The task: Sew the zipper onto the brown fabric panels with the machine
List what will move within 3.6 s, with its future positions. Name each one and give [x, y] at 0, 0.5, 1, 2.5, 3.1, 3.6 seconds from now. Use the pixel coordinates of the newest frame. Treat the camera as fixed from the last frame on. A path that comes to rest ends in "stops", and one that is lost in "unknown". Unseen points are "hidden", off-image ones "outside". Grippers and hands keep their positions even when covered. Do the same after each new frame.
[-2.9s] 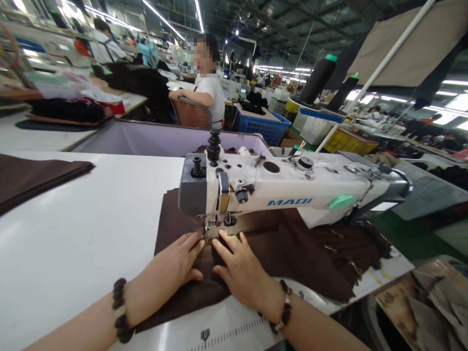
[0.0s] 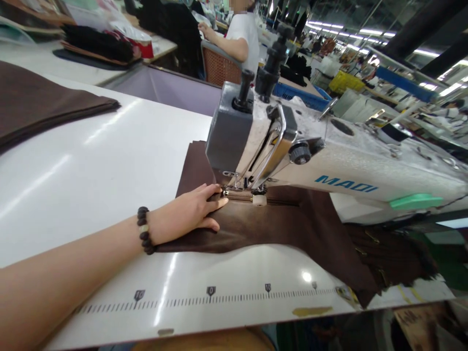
brown fabric panel with zipper: [272, 220] [273, 222] [269, 221] [280, 216] stops

